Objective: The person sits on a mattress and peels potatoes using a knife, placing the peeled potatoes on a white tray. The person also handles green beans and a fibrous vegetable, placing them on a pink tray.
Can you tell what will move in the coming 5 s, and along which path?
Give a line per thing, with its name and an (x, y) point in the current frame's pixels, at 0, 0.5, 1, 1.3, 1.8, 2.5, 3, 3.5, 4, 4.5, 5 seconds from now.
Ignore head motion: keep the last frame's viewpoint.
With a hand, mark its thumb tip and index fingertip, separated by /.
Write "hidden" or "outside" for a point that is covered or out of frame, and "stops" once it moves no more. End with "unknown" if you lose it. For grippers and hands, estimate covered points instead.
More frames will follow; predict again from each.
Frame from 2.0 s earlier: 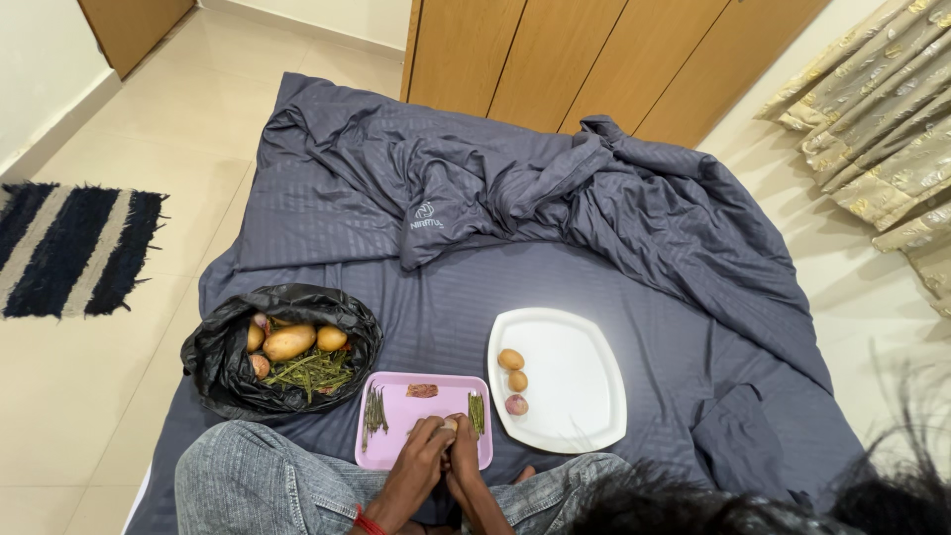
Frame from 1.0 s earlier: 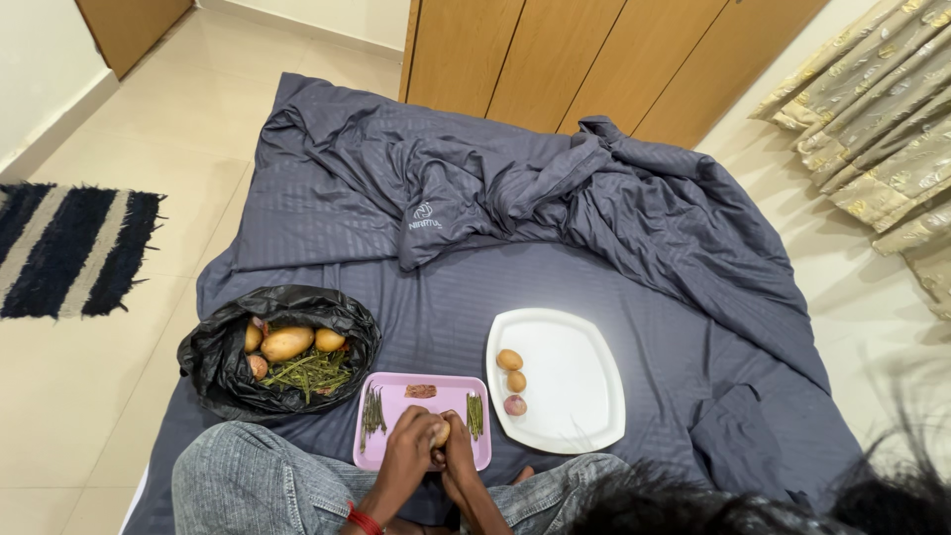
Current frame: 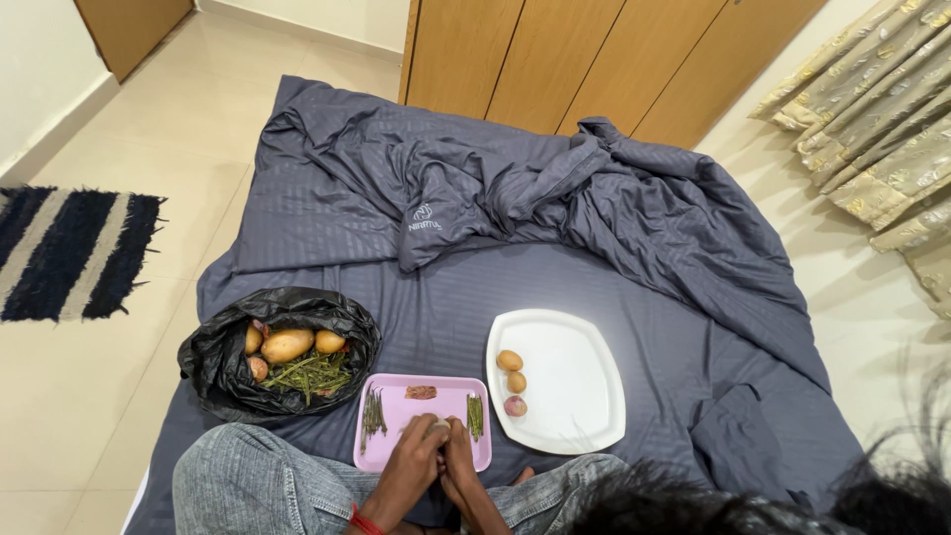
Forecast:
small grey cloth rag: (437, 425) (441, 434) (437, 418) (421, 433) (428, 429) (439, 424) (440, 429) (441, 434) (432, 433) (423, 431) (414, 430)
left hand: (433, 445)/(445, 431) (433, 433)/(441, 425) (435, 438)/(445, 428) (425, 424)/(432, 421) (428, 427)/(435, 422) (439, 444)/(446, 434) (437, 441)/(446, 431) (434, 432)/(441, 426) (431, 431)/(438, 423) (433, 432)/(443, 426) (420, 419)/(422, 415)

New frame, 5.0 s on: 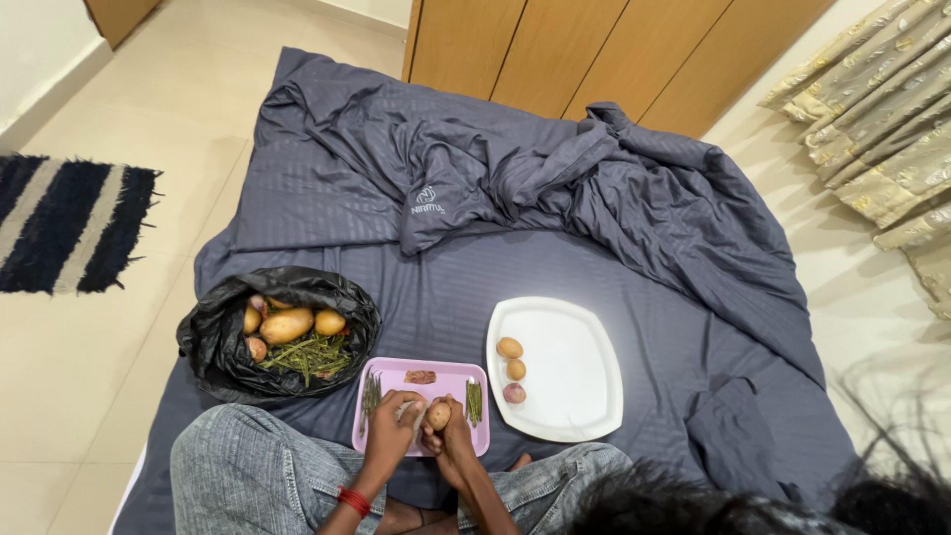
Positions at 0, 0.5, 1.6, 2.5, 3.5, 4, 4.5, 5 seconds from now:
small round potato: (438, 415) (465, 398) hidden (514, 388) stops
small grey cloth rag: (412, 415) (406, 416) (408, 421) (322, 372) (286, 363) (346, 377) (408, 402) (420, 415)
long green bean: hidden hidden hidden hidden hidden (349, 330) (411, 367) (414, 374)
left hand: (418, 404)/(419, 401) (416, 404)/(416, 403) (418, 409)/(418, 408) (316, 360)/(322, 351) (265, 357)/(274, 352) (328, 372)/(339, 361) (404, 392)/(406, 382) (415, 400)/(422, 391)
right hand: (450, 396)/(434, 412) (453, 394)/(456, 382) (502, 382)/(506, 373) (361, 355)/(346, 345) (315, 338)/(314, 335) (375, 349)/(374, 346) (423, 388)/(419, 390) (431, 403)/(428, 400)

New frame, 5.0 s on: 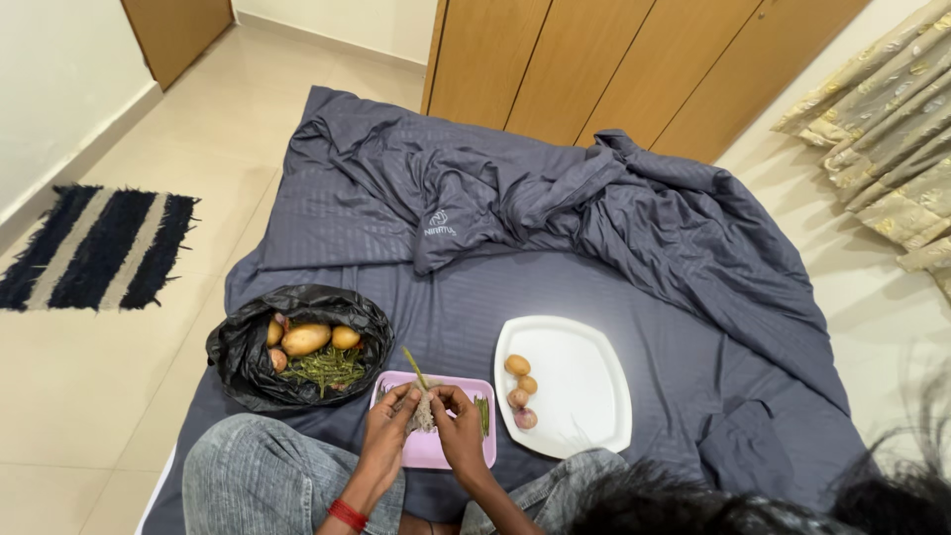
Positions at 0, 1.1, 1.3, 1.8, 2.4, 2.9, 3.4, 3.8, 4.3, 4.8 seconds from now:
small grey cloth rag: (421, 409) (436, 421) (434, 420) (433, 420) (429, 415) (433, 414) (437, 418) (432, 414) (436, 420) (438, 419)
long green bean: (418, 372) (431, 395) stops
left hand: (416, 393)/(424, 387) (436, 409)/(443, 406) (436, 409)/(441, 408) (434, 406)/(440, 408) (425, 398)/(434, 404) (430, 403)/(437, 406) (433, 404)/(440, 408) (430, 399)/(437, 405) (434, 406)/(440, 410) (435, 406)/(441, 408)
right hand: (432, 399)/(430, 397) (446, 416)/(445, 413) (443, 422)/(441, 415) (445, 419)/(442, 413) (438, 427)/(433, 417) stops

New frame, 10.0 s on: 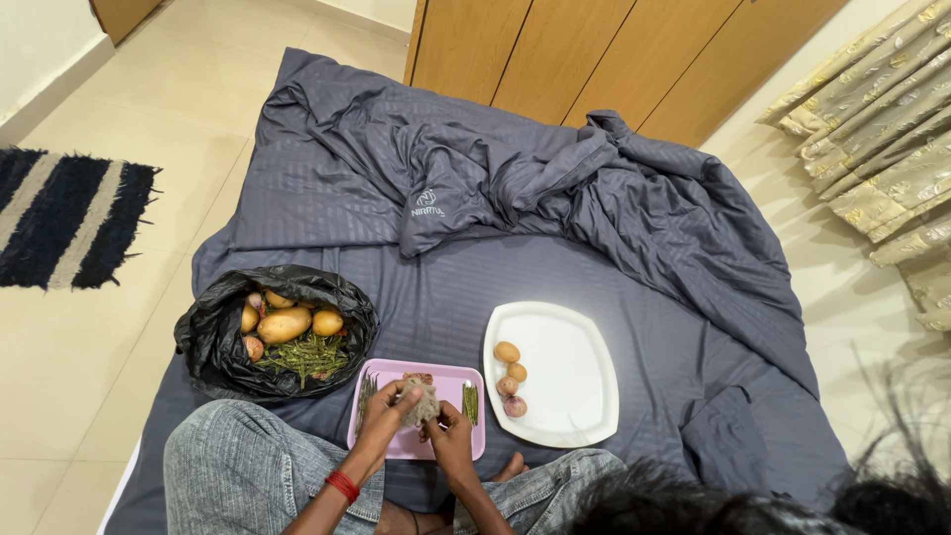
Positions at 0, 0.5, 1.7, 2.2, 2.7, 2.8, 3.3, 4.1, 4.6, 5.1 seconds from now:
small grey cloth rag: (422, 403) (426, 408) (426, 412) (431, 425) (433, 427) (432, 432) (431, 432) (433, 434) (435, 435) (429, 426)
long green bean: (418, 388) (421, 393) (420, 394) (426, 401) (432, 408) (433, 410) (430, 410) (441, 408) (441, 408) (429, 405)
left hand: (417, 392)/(424, 392) (424, 393)/(430, 395) (424, 396)/(430, 399) (437, 410)/(435, 408) (438, 412)/(435, 414) (439, 416)/(436, 421) (438, 416)/(435, 424) (437, 417)/(435, 423) (438, 419)/(435, 423) (437, 410)/(436, 412)
right hand: (427, 418)/(420, 414) (429, 417)/(421, 410) (435, 421)/(425, 406) (440, 399)/(435, 397) (442, 399)/(439, 399) (444, 396)/(440, 398) (441, 399)/(438, 403) (450, 394)/(447, 398) (453, 393)/(449, 396) (439, 401)/(437, 402)

